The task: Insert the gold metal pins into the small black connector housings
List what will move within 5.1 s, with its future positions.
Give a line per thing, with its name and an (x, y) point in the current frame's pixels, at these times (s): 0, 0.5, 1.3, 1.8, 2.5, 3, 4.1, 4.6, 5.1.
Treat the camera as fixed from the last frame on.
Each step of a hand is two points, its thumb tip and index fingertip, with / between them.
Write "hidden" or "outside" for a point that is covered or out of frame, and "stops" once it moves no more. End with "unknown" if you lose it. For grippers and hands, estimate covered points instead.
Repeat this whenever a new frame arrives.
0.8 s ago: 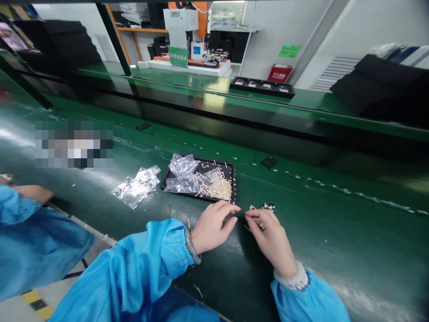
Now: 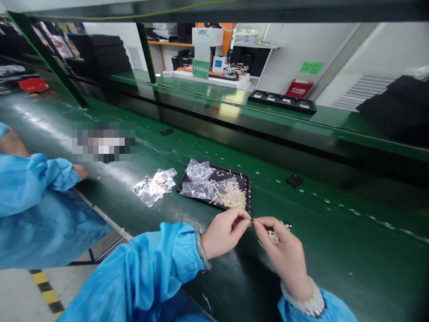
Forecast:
small black connector housing: (252, 220) (243, 208) (241, 208) (234, 201) (236, 202) (237, 203) hidden hidden (240, 204)
left hand: (249, 222)/(250, 221) (241, 208)/(241, 212) (234, 208)/(239, 211) (232, 202)/(233, 206) (235, 202)/(236, 206) (236, 204)/(239, 205) (235, 209)/(237, 205) (238, 213)/(238, 208) (234, 205)/(238, 206)
right hand: (256, 225)/(254, 224) (247, 209)/(246, 208) (249, 209)/(244, 209) (249, 203)/(244, 201) (241, 205)/(239, 204) (242, 207)/(239, 205) unknown

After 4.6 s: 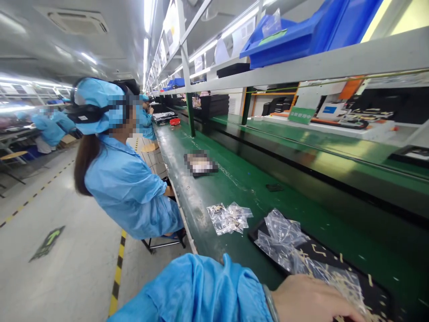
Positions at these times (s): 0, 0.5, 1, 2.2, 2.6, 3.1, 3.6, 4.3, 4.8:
left hand: outside (360, 319)/outside (367, 321)/outside (351, 298)/(359, 302) (351, 301)/(361, 304) (353, 304)/(361, 308) (350, 303)/(359, 306) outside outside

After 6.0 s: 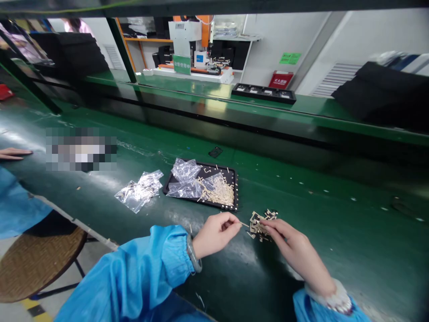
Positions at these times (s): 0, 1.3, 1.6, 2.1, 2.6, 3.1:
small black connector housing: (244, 224) (213, 191) (215, 192) (218, 194) stops
gold metal pin: hidden (232, 187) (228, 186) (218, 194) stops
left hand: (241, 225)/(240, 230) (211, 193)/(214, 197) (212, 195)/(215, 197) (216, 196)/(217, 199) stops
right hand: (266, 228)/(260, 226) (236, 188)/(236, 189) (233, 189)/(229, 186) (222, 198)/(218, 195) stops

